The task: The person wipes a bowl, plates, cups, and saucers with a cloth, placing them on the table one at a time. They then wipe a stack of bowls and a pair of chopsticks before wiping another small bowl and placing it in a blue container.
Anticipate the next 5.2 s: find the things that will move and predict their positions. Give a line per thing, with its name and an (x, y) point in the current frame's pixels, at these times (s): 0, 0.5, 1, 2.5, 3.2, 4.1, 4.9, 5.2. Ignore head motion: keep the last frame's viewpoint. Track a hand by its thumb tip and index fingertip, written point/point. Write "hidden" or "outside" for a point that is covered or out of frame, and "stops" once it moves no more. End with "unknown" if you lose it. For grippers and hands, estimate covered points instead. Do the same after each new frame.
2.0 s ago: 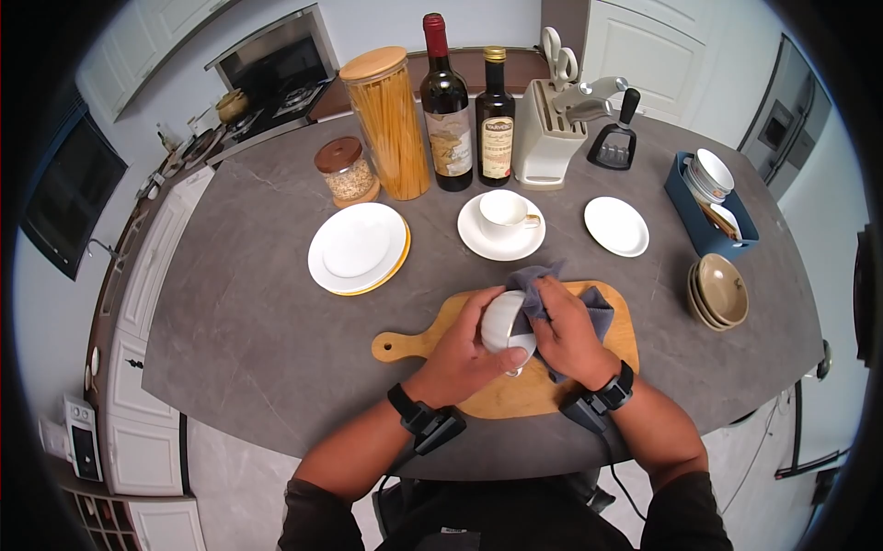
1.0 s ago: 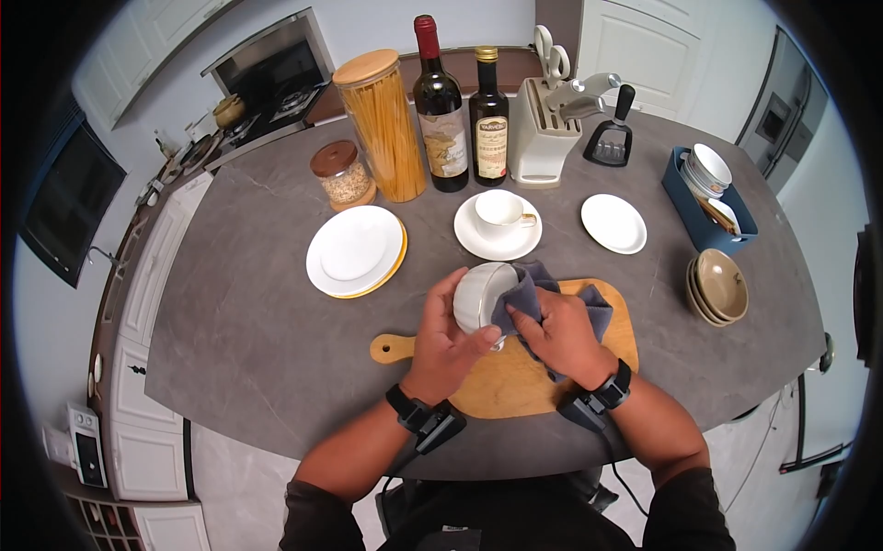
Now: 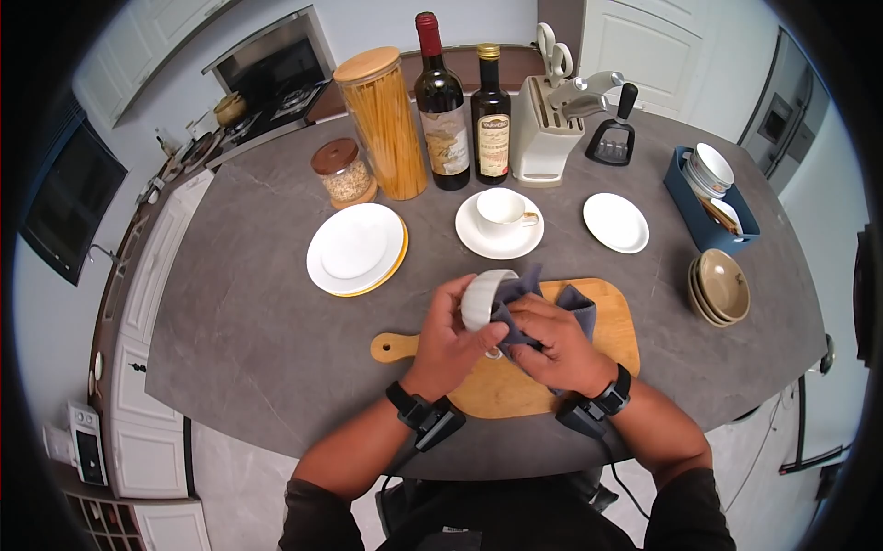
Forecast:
white ribbed cup: (487, 304) (483, 312) (479, 318) (474, 312) (418, 268) (433, 259) stops
gray-blue cloth: (535, 306) (534, 307) (539, 312) (533, 338) (523, 333) (519, 331) (513, 340) (516, 349)
left hand: (501, 326)/(474, 275) (493, 317)/(480, 282) (442, 293)/(489, 292) (449, 293)/(465, 290) (400, 276)/(410, 281) (420, 262)/(424, 281) (479, 319)/(457, 274) (500, 349)/(491, 301)
right hand: (512, 348)/(501, 328) (514, 352)/(503, 336) (531, 309)/(516, 288) (522, 323)/(498, 314) (521, 320)/(510, 323) (514, 325)/(505, 324) (510, 325)/(496, 320) (516, 329)/(504, 314)

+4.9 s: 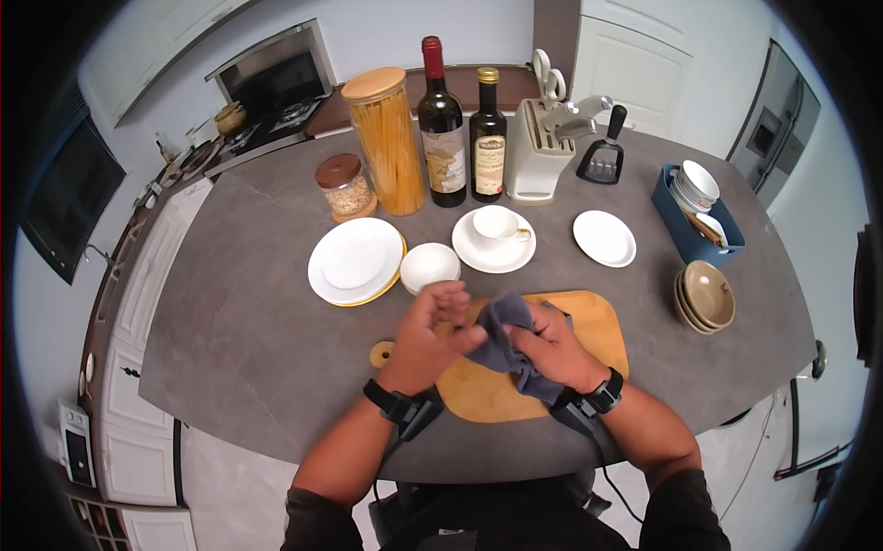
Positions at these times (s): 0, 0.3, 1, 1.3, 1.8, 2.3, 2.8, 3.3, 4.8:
gray-blue cloth: (508, 344) (511, 353) (514, 349) (509, 346) (485, 329) (490, 327) (501, 333) (497, 328) (492, 321)
small white saucer: (604, 238) (604, 238) (604, 238) (605, 235) (540, 335) (523, 342) (511, 359) (514, 347) (515, 330)
left hand: (476, 325)/(455, 284) (495, 354)/(487, 310) (487, 341)/(487, 319) (475, 323)/(469, 305) (464, 323)/(486, 326) (492, 343)/(473, 298) (493, 339)/(487, 314) (482, 327)/(484, 308) (481, 324)/(481, 308)
right hand: (505, 330)/(492, 326) (511, 333)/(499, 321) (631, 248)/(638, 250) (635, 242)/(632, 243) (563, 303)/(559, 300) (548, 315)/(535, 305) (530, 334)/(521, 333) (531, 320)/(519, 318) (537, 312)/(526, 309)

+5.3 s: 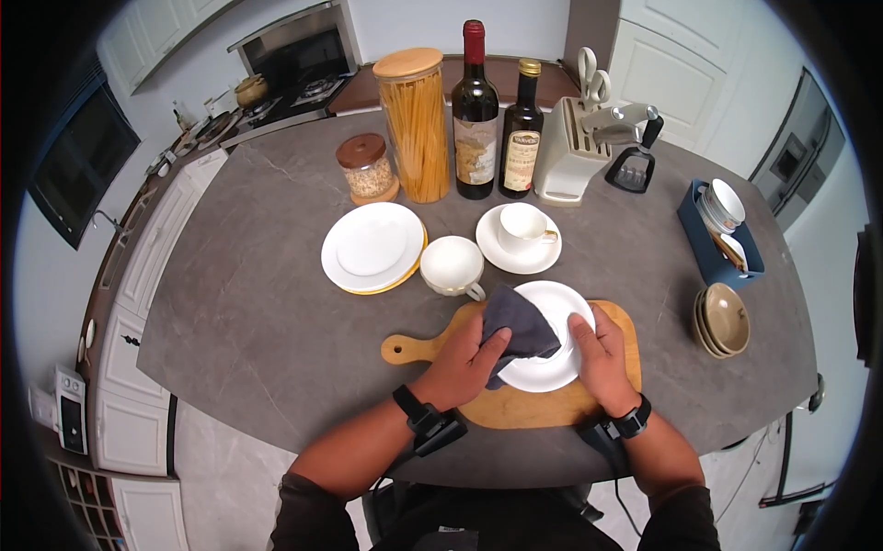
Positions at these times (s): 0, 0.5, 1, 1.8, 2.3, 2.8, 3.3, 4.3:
gray-blue cloth: (516, 326) (518, 325) (521, 332) (519, 328) (520, 330) (522, 322) (529, 341) (503, 301)
small white saucer: (542, 336) (544, 332) (539, 350) (548, 334) (569, 307) (542, 336) (549, 326) (527, 370)
left hand: (507, 332)/(508, 315) (512, 334)/(513, 314) (514, 338)/(517, 322) (513, 339)/(511, 320) (511, 338)/(502, 314) (507, 338)/(505, 323) (530, 386)/(534, 367) (508, 349)/(524, 328)
right hand: (573, 315)/(562, 312) (574, 314)/(562, 312) (563, 327)/(556, 331) (582, 317)/(569, 315) (604, 304)/(594, 297) (569, 322)/(563, 323) (578, 317)/(571, 317) (552, 342)/(539, 344)

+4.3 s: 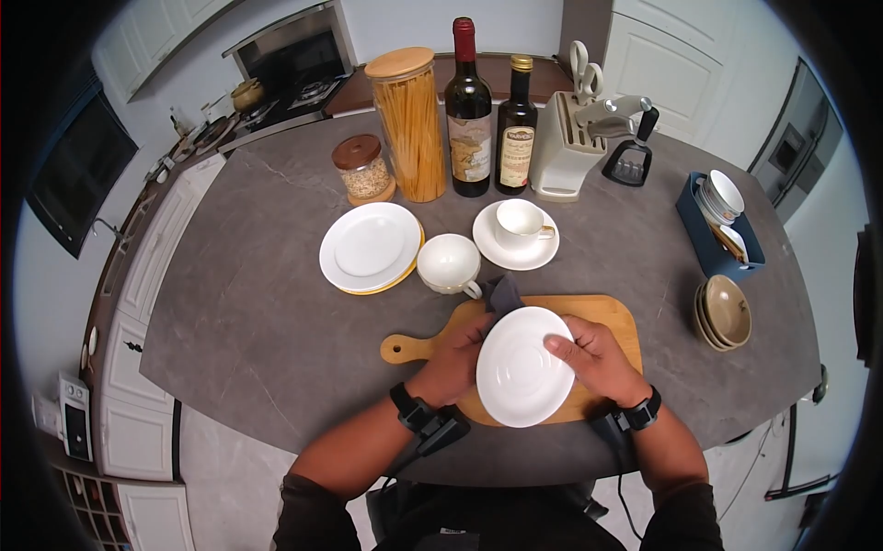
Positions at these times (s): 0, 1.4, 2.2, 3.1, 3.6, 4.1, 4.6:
gray-blue cloth: (501, 298) (505, 346) (524, 354) (522, 355) (520, 355) (516, 376) (515, 377)
small white saucer: (526, 366) (568, 326) (610, 255) (608, 235) stops
left hand: (506, 346)/(522, 324) (505, 338)/(522, 317) (512, 359)/(527, 354) (518, 363)/(528, 356) (514, 365)/(526, 354) (512, 370)/(521, 359) (512, 370)/(521, 362)
right hand: (550, 337)/(537, 339) (587, 303)/(579, 307) (636, 265)/(630, 275) (627, 246)/(626, 258) (590, 240)/(606, 231) (469, 301)/(488, 293) (476, 286)/(488, 288)

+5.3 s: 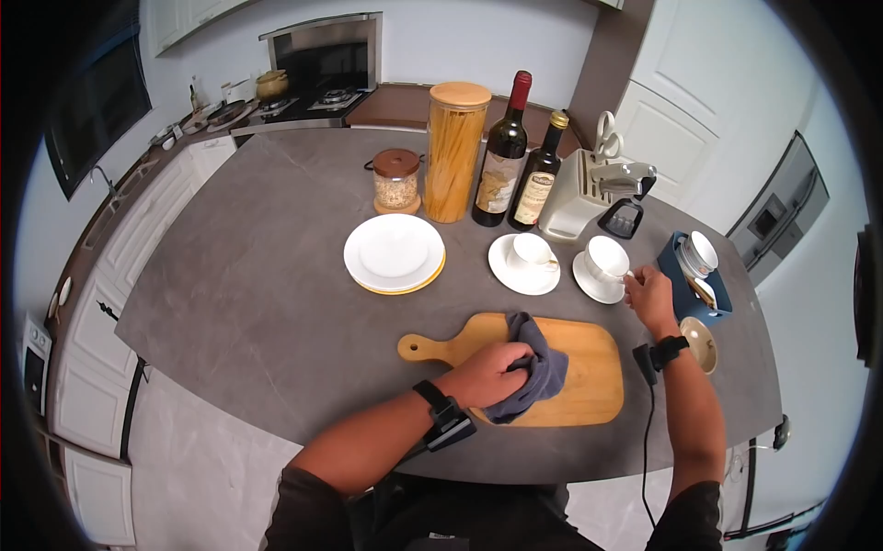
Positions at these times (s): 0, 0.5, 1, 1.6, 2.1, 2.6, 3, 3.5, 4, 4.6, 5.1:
right hand: (628, 277)/(631, 282) (627, 286)/(629, 290) (630, 288)/(630, 280) (631, 306)/(638, 296) (619, 326)/(618, 328) (624, 327)/(622, 329) (624, 325)/(624, 325) (619, 323)/(618, 325) (639, 325)/(636, 328) (714, 348)/(706, 362) (702, 359)/(692, 362)

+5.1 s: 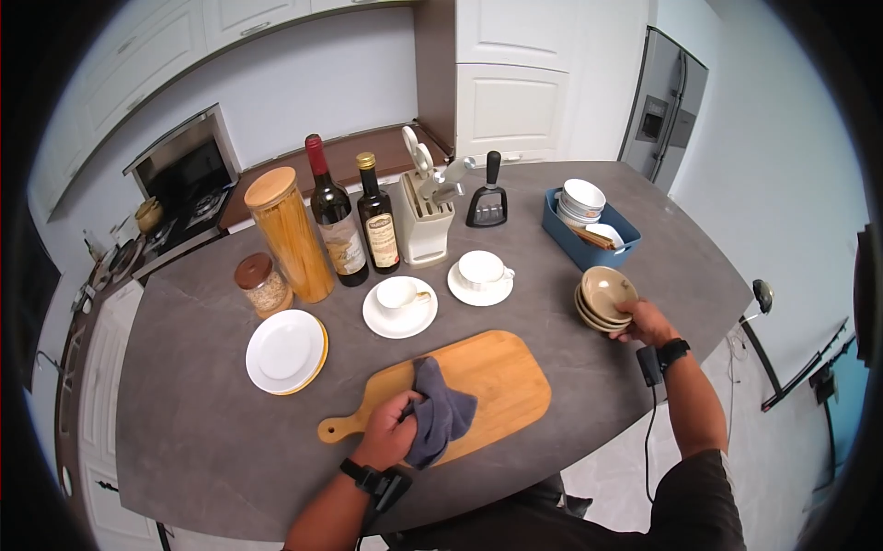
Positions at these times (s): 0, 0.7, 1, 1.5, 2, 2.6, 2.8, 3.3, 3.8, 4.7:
white ribbed cup: (480, 270) (480, 270) (480, 270) (480, 270) (480, 270) (480, 270) (480, 270) (480, 270) (480, 270) (459, 271)
small white saucer: (480, 281) (480, 281) (480, 281) (480, 281) (480, 281) (480, 281) (480, 281) (480, 281) (480, 281) (459, 281)
stack of tan bowls: (607, 299) (585, 284) (558, 258) (539, 241) stops
white cup with gold handle: (396, 298) (396, 298) (396, 298) (396, 298) (396, 298) (396, 298) (396, 298) (362, 309) stops
wide white saucer: (400, 309) (400, 309) (400, 309) (400, 309) (400, 309) (400, 309) (396, 309) (365, 321) stops
right hand: (620, 304)/(613, 311) (601, 293)/(594, 296) (573, 268)/(567, 270) (550, 243)/(547, 251) (545, 277)/(543, 288) (423, 313)/(433, 312) (418, 314)/(425, 312) (389, 324)/(403, 319) (482, 293)/(487, 296) (477, 296)/(484, 293)

